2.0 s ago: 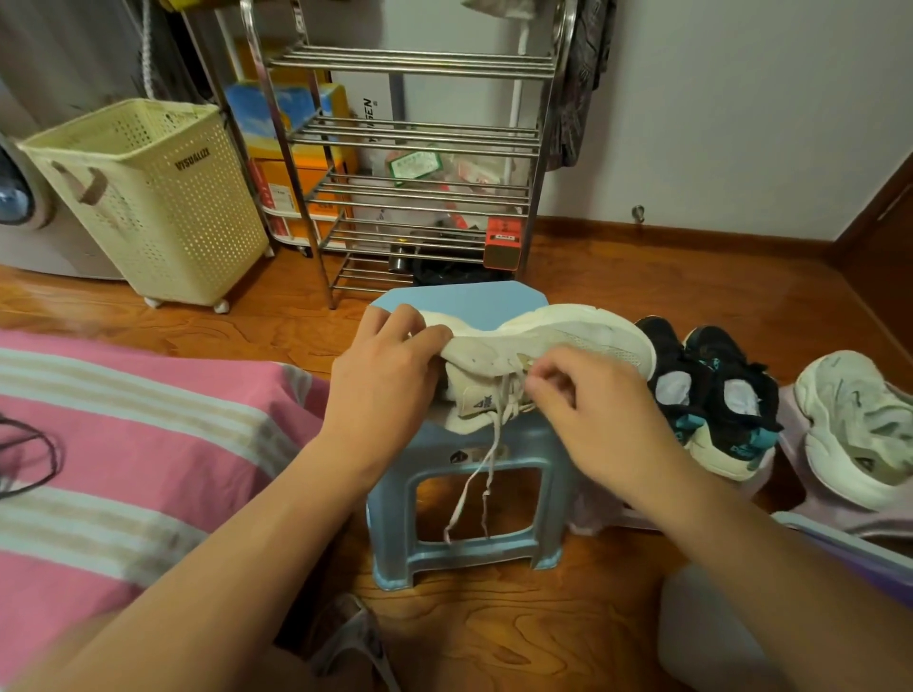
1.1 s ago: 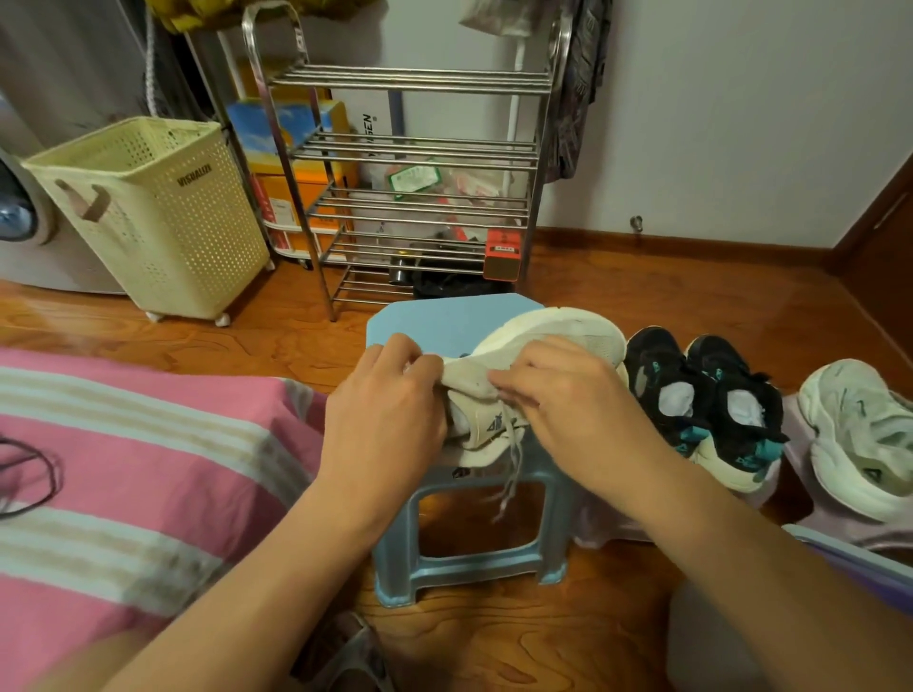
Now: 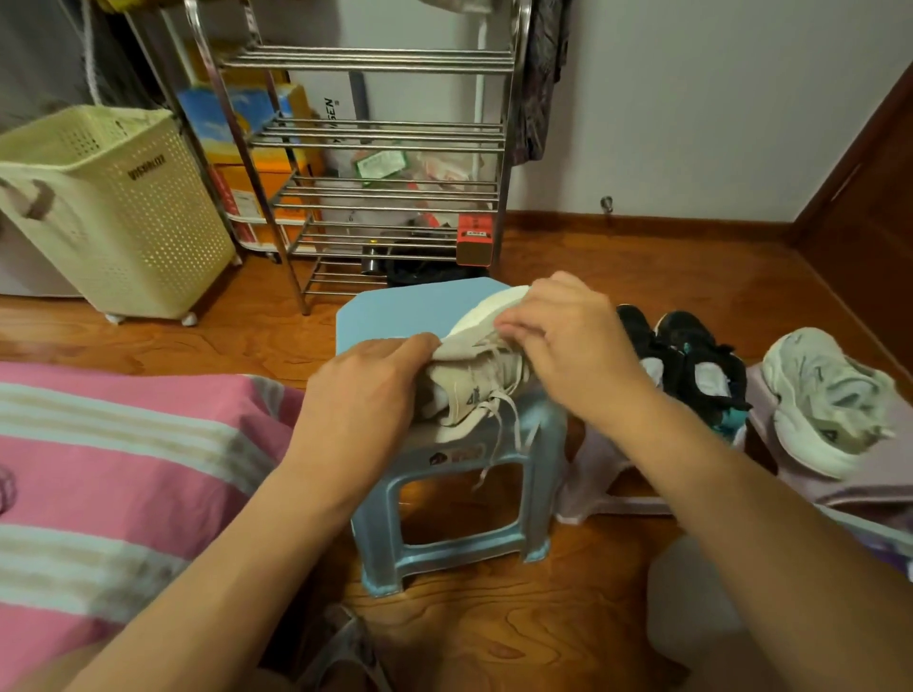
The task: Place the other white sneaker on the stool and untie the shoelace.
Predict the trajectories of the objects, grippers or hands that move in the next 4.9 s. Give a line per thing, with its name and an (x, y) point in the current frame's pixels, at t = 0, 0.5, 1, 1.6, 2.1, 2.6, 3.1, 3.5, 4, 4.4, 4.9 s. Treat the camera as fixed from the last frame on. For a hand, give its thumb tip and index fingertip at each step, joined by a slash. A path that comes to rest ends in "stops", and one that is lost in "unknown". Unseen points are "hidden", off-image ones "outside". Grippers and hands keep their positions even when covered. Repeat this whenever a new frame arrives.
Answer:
white sneaker: (468, 365) (470, 341) (470, 340) (465, 328) (374, 313) (440, 321) (505, 389) (497, 372) (502, 381) (509, 376) (516, 377)
white shoelace: (499, 407) (491, 410) (503, 424) (459, 381) (435, 352) (432, 404) (515, 440) (512, 416) (525, 417) (538, 394) (561, 365)
left hand: (422, 373)/(435, 353) (401, 335)/(406, 328) (399, 352)/(404, 338) (359, 345)/(379, 321) (265, 324)/(284, 307) (329, 333)/(346, 305) (415, 382)/(429, 355) (422, 366)/(432, 352) (432, 379)/(438, 360) stops
right hand: (514, 320)/(502, 321) (474, 348)/(488, 377) (477, 378)/(471, 396) (463, 403)/(468, 397) (509, 404)/(518, 436) (529, 412)/(518, 404) (525, 387)/(531, 406) (520, 369)/(524, 365) (534, 335)/(527, 316) (593, 292)/(583, 277) (752, 258)/(731, 257)

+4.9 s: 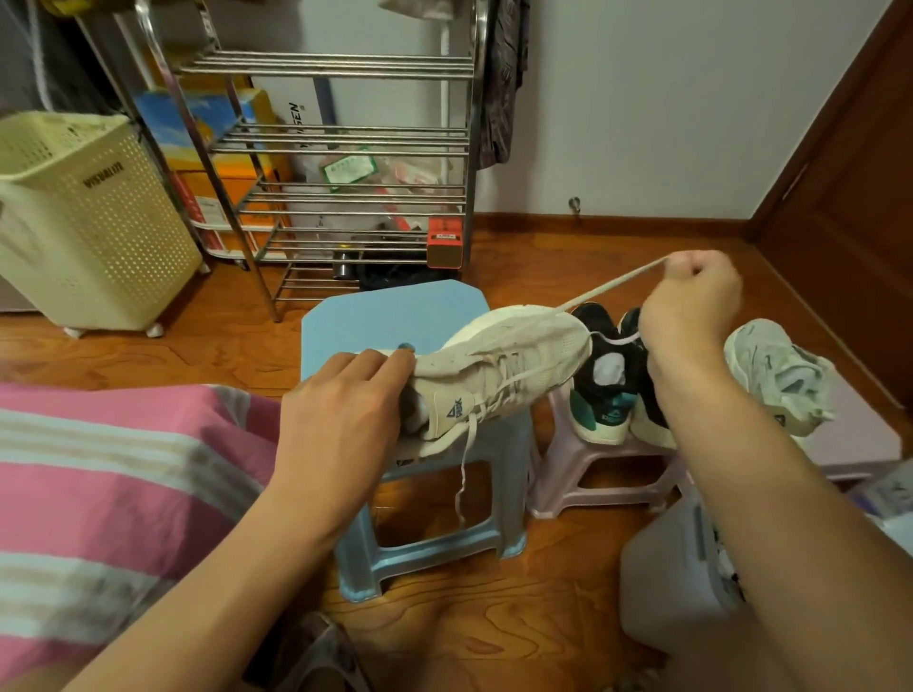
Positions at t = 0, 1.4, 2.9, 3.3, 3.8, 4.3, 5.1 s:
white sneaker: (474, 377) (470, 377) (457, 354) (462, 357) (459, 360) (457, 355) (350, 321)
white shoelace: (521, 364) (490, 414) (457, 400) (464, 404) (472, 406) (475, 403) (408, 385)
left hand: (395, 385)/(399, 360) (385, 382)/(394, 360) (381, 377)/(384, 365) (392, 386)/(391, 364) (349, 372)/(361, 353) (357, 365)/(366, 352) (249, 316)/(249, 301)
right hand: (691, 256)/(672, 255) (489, 388)/(493, 402) (461, 392)/(454, 393) (468, 395)/(468, 393) (484, 396)/(490, 399) (487, 367)/(477, 403) (498, 417)/(503, 449)

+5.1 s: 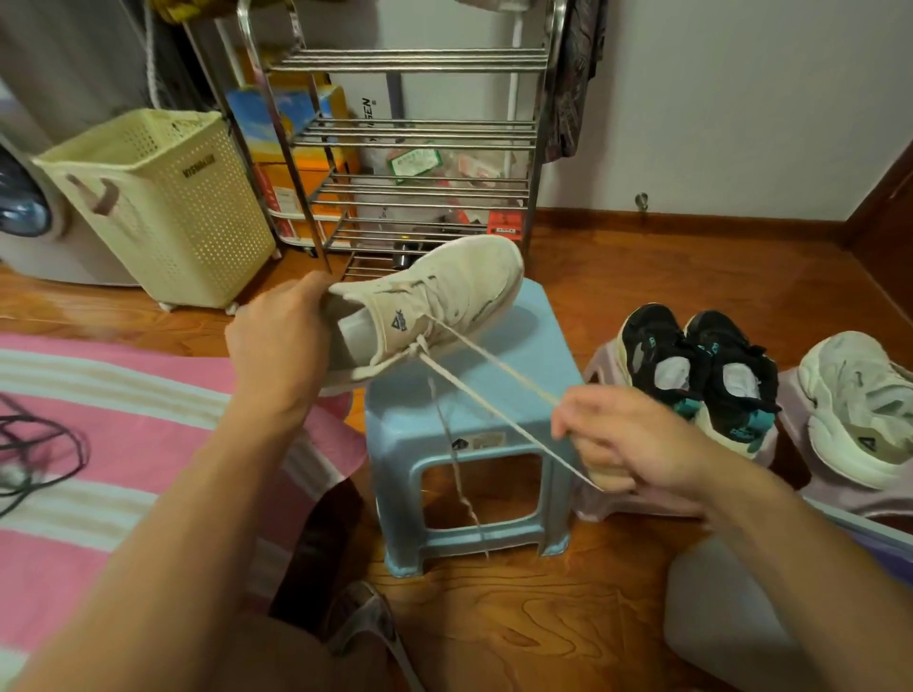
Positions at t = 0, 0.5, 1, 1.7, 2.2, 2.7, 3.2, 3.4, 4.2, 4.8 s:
white sneaker: (417, 307) (455, 328) (525, 370) (530, 380) (534, 371) (515, 350) (514, 366) (516, 366) (522, 364) (517, 357)
white shoelace: (471, 371) (471, 385) (544, 419) (544, 432) (552, 417) (572, 355) (537, 412) (541, 405) (533, 417) (539, 425)
left hand: (328, 297)/(328, 283) (359, 316)/(375, 294) (446, 359)/(458, 346) (446, 366)/(461, 348) (450, 365)/(468, 349) (409, 352)/(426, 333) (428, 358)/(439, 347) (430, 359)/(440, 347) (431, 366)/(447, 347) (423, 352)/(437, 336)
right hand: (557, 409)/(561, 441) (607, 543)/(611, 565) (534, 363)/(550, 376) (553, 360)/(543, 355) (545, 347)/(531, 341) (759, 284)/(738, 282) (541, 356)/(539, 317) (576, 321)/(569, 330) (537, 368)/(543, 396) (571, 364)/(565, 365)

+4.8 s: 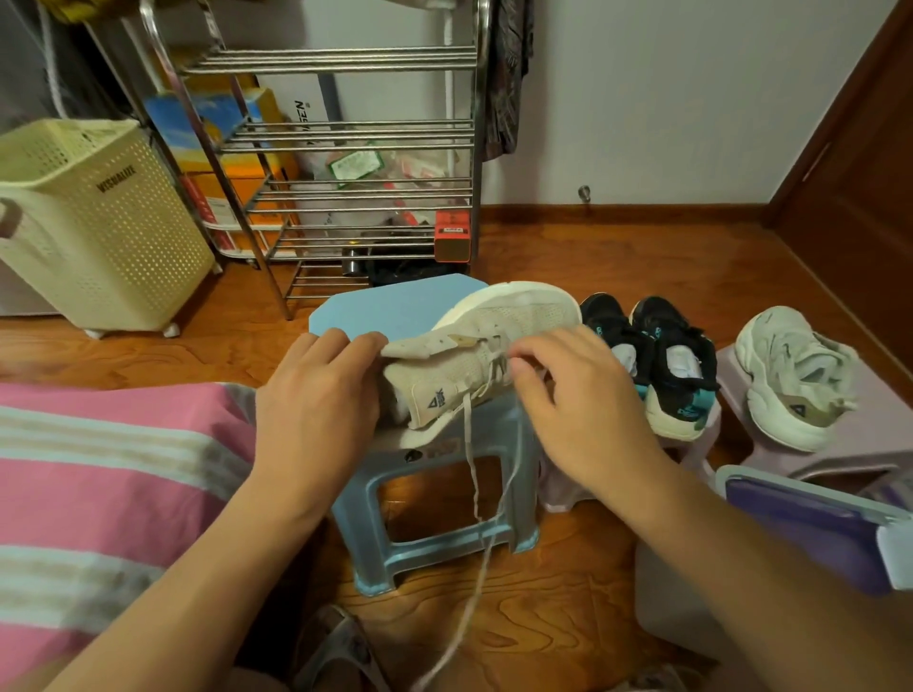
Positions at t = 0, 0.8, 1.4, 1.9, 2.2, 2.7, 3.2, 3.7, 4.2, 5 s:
white sneaker: (459, 360) (437, 347) (300, 283) (472, 365) (474, 376) (476, 395) (452, 378) (446, 365) (434, 342) (459, 367)
white shoelace: (485, 428) (448, 404) (407, 342) (506, 418) (506, 425) (503, 436) (485, 421) (477, 401) (475, 377) (488, 434)
left hand: (360, 363)/(375, 345) (312, 341)/(329, 315) (175, 314)/(189, 291) (353, 389)/(378, 353) (345, 384)/(370, 350) (383, 390)/(390, 372) (341, 384)/(361, 363) (335, 375)/(355, 357) (308, 356)/(329, 327) (358, 358)/(375, 341)
right hand: (511, 363)/(507, 364) (473, 382)/(476, 406) (595, 535)/(596, 533) (506, 355)/(522, 361) (525, 358)/(529, 373) (498, 372)/(496, 370) (493, 362)/(487, 334) (538, 323)/(541, 279) (607, 288)/(598, 286) (500, 376)/(518, 376)

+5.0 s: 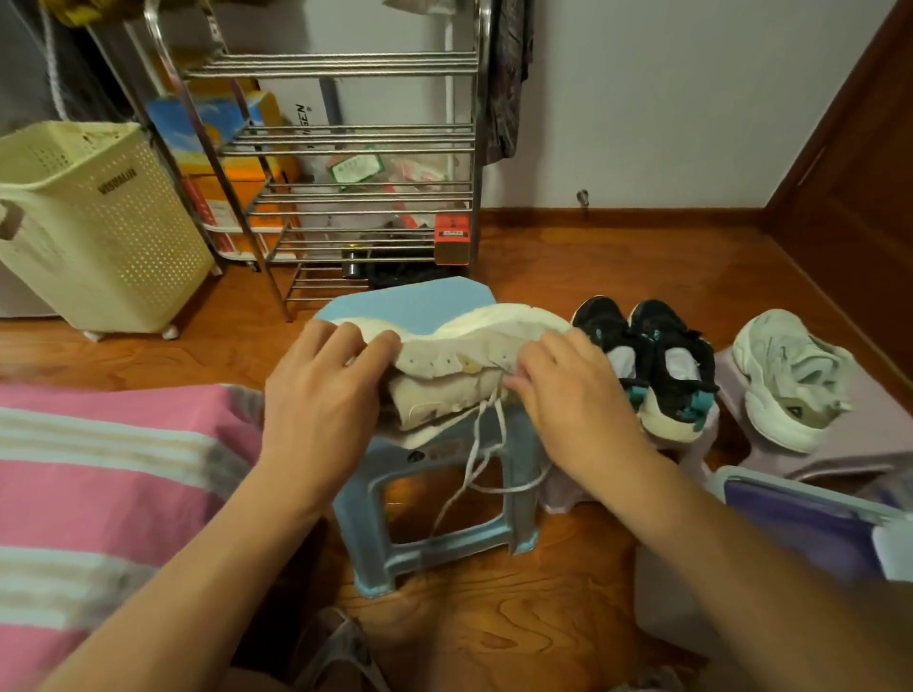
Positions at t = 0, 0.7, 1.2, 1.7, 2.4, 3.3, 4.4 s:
white sneaker: (464, 368) (465, 362) (461, 364) (460, 353) (446, 340) (385, 314) (428, 355)
white shoelace: (492, 435) (493, 429) (494, 415) (481, 435) (477, 416) (452, 386) (447, 444)
left hand: (365, 360)/(381, 343) (362, 368)/(380, 351) (376, 363)/(383, 352) (385, 344)/(382, 337) (327, 351)/(335, 318) (263, 326)/(272, 307) (308, 347)/(323, 329)
right hand: (504, 377)/(521, 378) (493, 367)/(518, 362) (566, 296)/(560, 322) (476, 363)/(489, 367) (487, 363)/(486, 387) (517, 423)/(522, 373) (444, 410)/(465, 402)

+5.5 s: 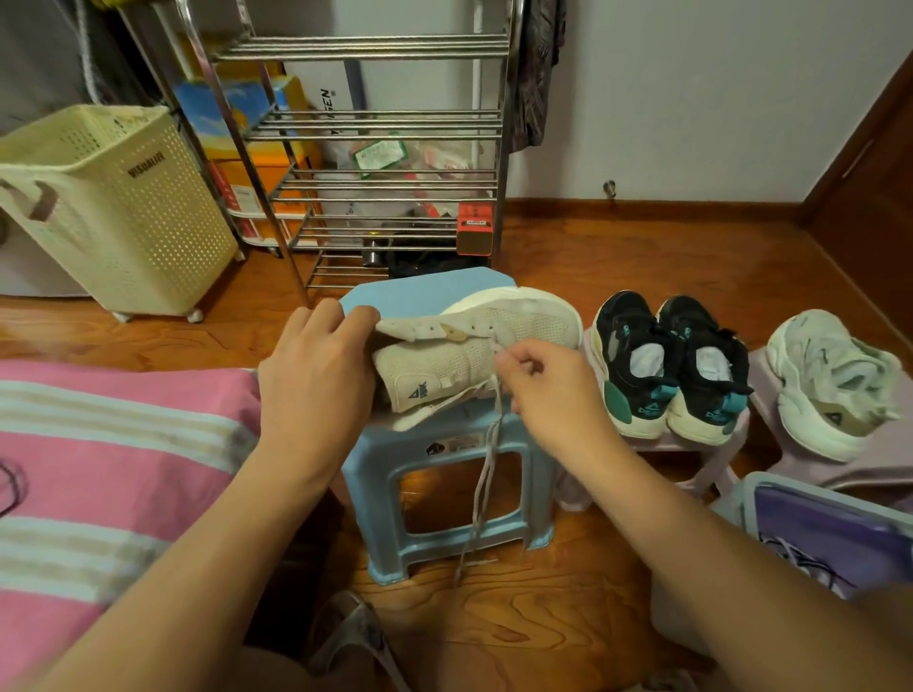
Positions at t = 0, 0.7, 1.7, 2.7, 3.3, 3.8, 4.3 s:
white sneaker: (462, 351) (459, 349) (455, 345) (450, 339) (462, 345) (483, 355) (481, 351)
white shoelace: (492, 435) (492, 434) (490, 421) (519, 391) (502, 364) (621, 442) (725, 235)
left hand: (346, 345)/(360, 324) (344, 347)/(363, 331) (351, 342)/(367, 327) (335, 337)/(353, 321) (348, 338)/(366, 323) (378, 349)/(394, 334) (383, 358)/(393, 338)
right hand: (501, 351)/(496, 371) (503, 343)/(514, 367) (511, 368)/(515, 350) (603, 371)/(591, 368) (519, 371)/(535, 356) (657, 370)/(664, 400) (787, 161)/(760, 166)

